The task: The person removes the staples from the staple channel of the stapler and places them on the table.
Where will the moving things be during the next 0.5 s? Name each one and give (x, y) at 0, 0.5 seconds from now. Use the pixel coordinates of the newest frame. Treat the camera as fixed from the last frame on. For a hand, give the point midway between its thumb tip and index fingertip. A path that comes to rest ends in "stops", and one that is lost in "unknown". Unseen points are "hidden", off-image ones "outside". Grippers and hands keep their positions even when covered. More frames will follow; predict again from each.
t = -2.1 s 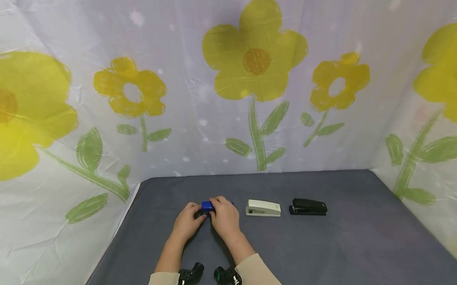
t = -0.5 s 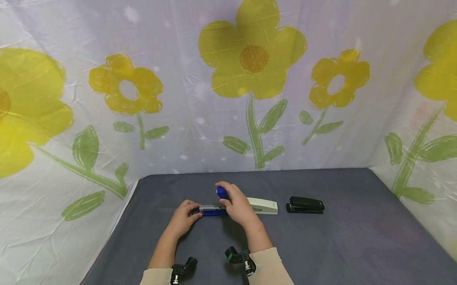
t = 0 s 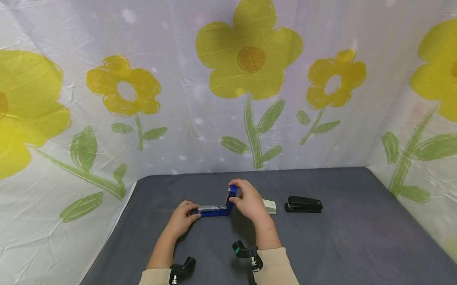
right hand: (225, 190) (239, 193)

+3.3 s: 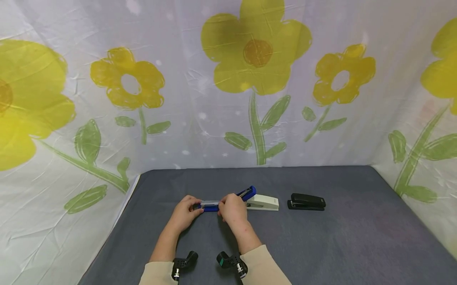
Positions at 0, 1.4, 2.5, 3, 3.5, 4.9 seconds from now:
strip of staples: (216, 203) (212, 202) (221, 211) (222, 221) stops
right hand: (216, 205) (212, 197) (222, 214) (224, 222) (224, 223) (219, 203)

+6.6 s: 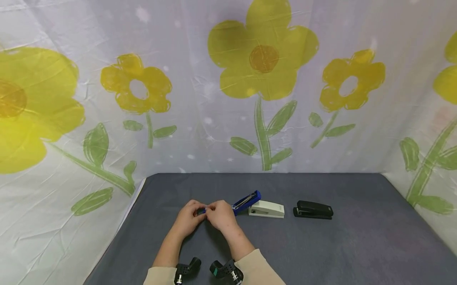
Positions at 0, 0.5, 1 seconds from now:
right hand: (203, 210) (212, 212) (208, 206)

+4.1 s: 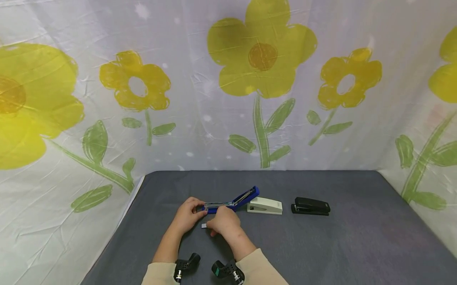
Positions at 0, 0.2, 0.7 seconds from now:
right hand: (207, 226) (209, 226) (223, 220)

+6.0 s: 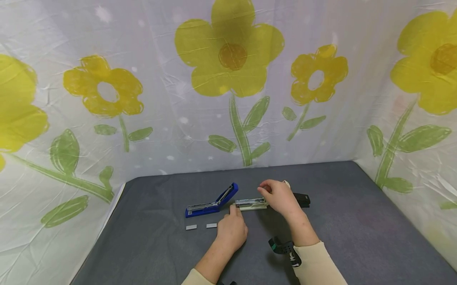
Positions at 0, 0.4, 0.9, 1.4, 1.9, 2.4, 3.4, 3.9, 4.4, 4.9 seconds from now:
strip of staples: (251, 201) (251, 201) (250, 201) (249, 201) (248, 201) (248, 201) (259, 207) (260, 217) stops
right hand: (254, 188) (251, 200) (250, 202) (249, 200) (246, 200) (249, 197) (260, 207) (262, 216) (266, 219) (264, 206)

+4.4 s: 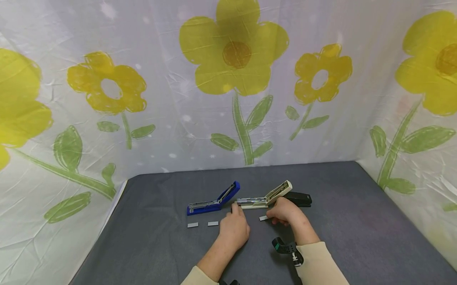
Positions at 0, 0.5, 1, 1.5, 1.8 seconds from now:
white stapler: (264, 201) (263, 202) (276, 194) stops
right hand: (267, 218) (265, 205) (245, 198) (242, 201) (240, 199)

